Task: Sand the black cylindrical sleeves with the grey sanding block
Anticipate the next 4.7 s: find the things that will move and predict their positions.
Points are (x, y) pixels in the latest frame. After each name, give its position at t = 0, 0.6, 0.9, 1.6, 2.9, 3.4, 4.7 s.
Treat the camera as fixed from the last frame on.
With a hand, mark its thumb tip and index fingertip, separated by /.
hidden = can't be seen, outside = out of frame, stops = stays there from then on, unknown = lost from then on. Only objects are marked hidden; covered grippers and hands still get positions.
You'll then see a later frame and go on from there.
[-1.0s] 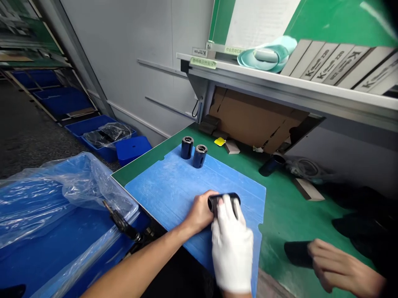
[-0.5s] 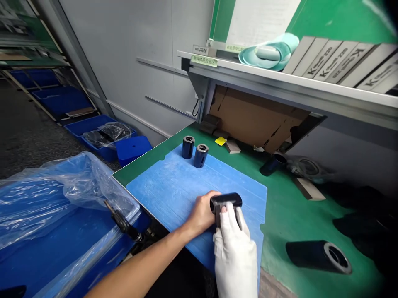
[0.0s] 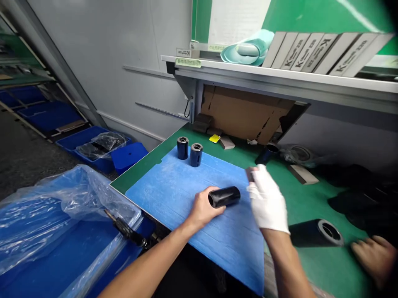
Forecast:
grey sanding block: (252, 176) (228, 210) (226, 208) (228, 207) (223, 182) (226, 207) (228, 180)
left hand: (224, 209)/(222, 191) (222, 202)/(222, 191) (221, 200)/(223, 191) (224, 207)/(222, 192) (222, 204)/(223, 194) (221, 203)/(224, 194) (225, 206)/(224, 191)
right hand: (248, 185)/(249, 170) (224, 204)/(223, 184) (227, 203)/(219, 185) (234, 209)/(236, 189) (226, 203)/(223, 187) (224, 202)/(221, 187) (230, 202)/(226, 185)

